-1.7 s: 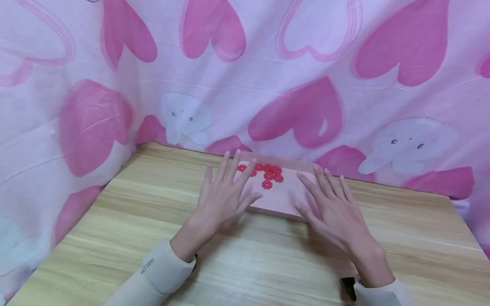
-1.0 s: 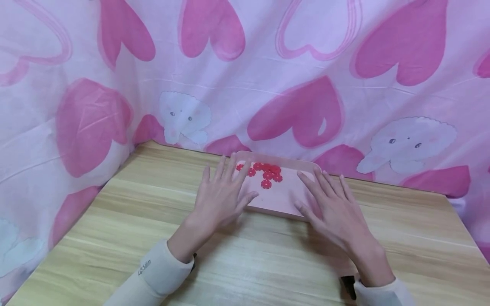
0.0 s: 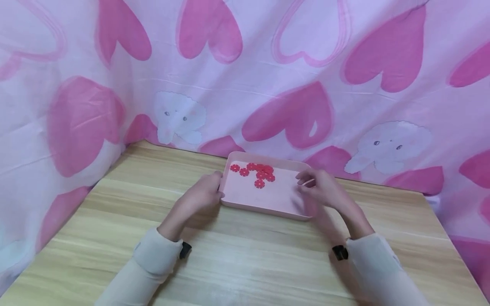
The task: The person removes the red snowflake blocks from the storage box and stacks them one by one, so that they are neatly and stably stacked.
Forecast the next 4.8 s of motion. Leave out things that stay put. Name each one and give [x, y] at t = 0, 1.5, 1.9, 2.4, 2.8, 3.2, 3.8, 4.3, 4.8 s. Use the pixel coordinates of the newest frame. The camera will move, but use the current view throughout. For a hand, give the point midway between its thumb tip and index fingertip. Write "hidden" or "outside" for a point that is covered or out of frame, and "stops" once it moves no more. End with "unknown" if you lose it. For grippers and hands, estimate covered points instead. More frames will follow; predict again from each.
red snowflake block: [270, 178] [270, 178] [273, 178] [281, 176] [298, 171] [319, 173] [335, 192] stops
right hand: [299, 185] [274, 182] [276, 180] [286, 172] [302, 171] [323, 174] [339, 191] stops

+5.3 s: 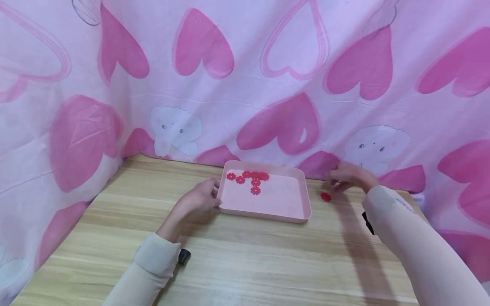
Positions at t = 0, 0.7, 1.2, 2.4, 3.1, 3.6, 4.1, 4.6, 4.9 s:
red snowflake block: hidden hidden hidden [265, 184] [272, 182] [290, 177] [313, 177] [328, 191] [326, 195]
right hand: [330, 181] [291, 165] [266, 175] [268, 187] [275, 181] [292, 175] [318, 177] [332, 190] [332, 196]

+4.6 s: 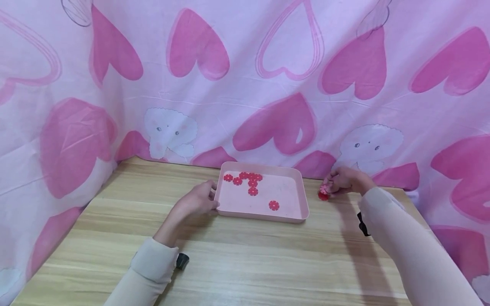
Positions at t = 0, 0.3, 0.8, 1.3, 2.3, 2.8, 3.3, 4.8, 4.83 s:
right hand: [329, 190] [329, 195] [326, 196] [325, 194] [298, 181] [279, 197] [271, 205] [277, 198] [277, 198]

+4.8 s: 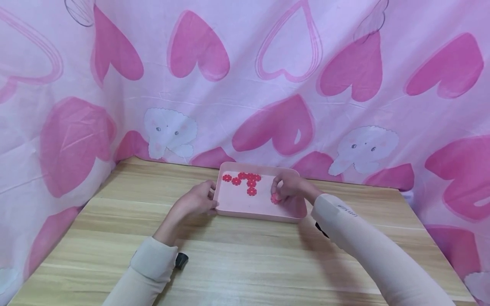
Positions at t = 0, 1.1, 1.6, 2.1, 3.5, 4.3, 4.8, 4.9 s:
red snowflake block: [276, 198] [305, 184] [323, 191] [320, 195] stops
right hand: [276, 198] [309, 185] [326, 191] [323, 195] [305, 177] [262, 183] [251, 191] [251, 191]

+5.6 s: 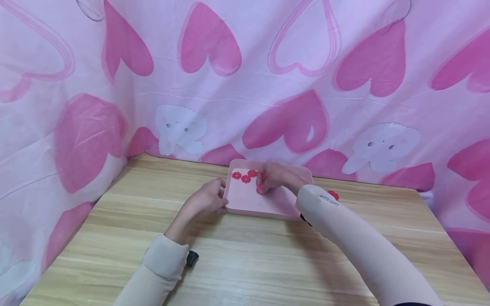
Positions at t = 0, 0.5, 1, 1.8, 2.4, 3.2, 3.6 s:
red snowflake block: [261, 190] [269, 186] [296, 176] [333, 193] stops
right hand: [260, 190] [272, 185] [300, 176] [337, 192] [334, 191] [310, 175] [293, 170]

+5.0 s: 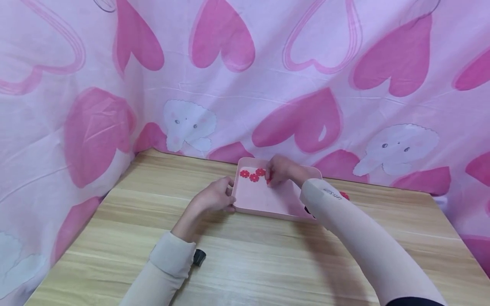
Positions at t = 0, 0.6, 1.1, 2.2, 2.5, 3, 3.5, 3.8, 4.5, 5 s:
red snowflake block: [269, 182] [275, 184] [276, 182] [303, 175] [313, 174] [331, 178] [345, 189] [343, 193] stops
right hand: [269, 184] [275, 184] [278, 181] [304, 173] [315, 173] [334, 176] [348, 189] [349, 194] [346, 193] [335, 184]

